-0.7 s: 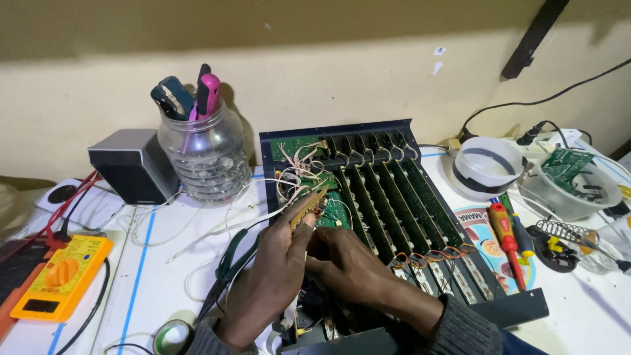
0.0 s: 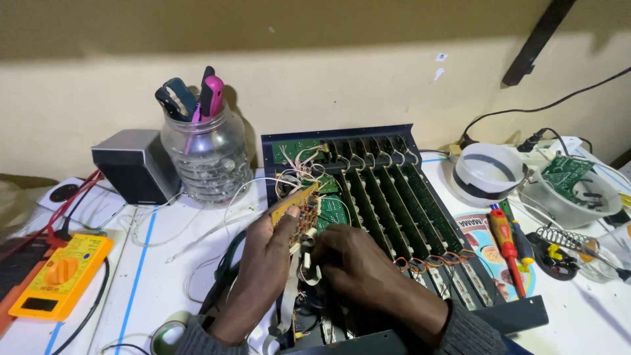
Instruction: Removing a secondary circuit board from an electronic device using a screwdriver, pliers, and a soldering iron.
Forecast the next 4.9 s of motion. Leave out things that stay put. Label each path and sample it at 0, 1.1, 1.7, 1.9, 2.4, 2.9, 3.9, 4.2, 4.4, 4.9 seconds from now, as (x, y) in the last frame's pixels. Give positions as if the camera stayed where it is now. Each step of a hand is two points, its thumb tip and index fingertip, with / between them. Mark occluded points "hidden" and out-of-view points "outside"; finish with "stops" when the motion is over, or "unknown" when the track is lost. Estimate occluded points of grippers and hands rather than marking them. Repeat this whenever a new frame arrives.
tan circuit board: (300, 208) (295, 203) (268, 210) (270, 212) (272, 213) (272, 216) (266, 212) (263, 214) stops
thin wire with small white connector: hidden hidden (306, 203) (308, 204) (311, 208) (310, 216) (320, 198) (327, 190) (325, 190) (319, 199)
left hand: (296, 208)/(303, 192) (283, 201)/(293, 188) (250, 186)/(259, 181) (252, 185)/(261, 185) (254, 183)/(262, 189) (254, 186)/(262, 190) (253, 183)/(257, 186) (248, 183)/(253, 188) (249, 183)/(255, 188) (245, 188)/(248, 186)
right hand: (327, 265)/(316, 264) (302, 237)/(310, 245) (316, 215)/(324, 218) (315, 202)/(312, 194) (314, 210)/(312, 213) (308, 217)/(308, 217) (322, 197)/(323, 204) (332, 185)/(330, 192) (330, 190)/(327, 193) (324, 197)/(315, 194)

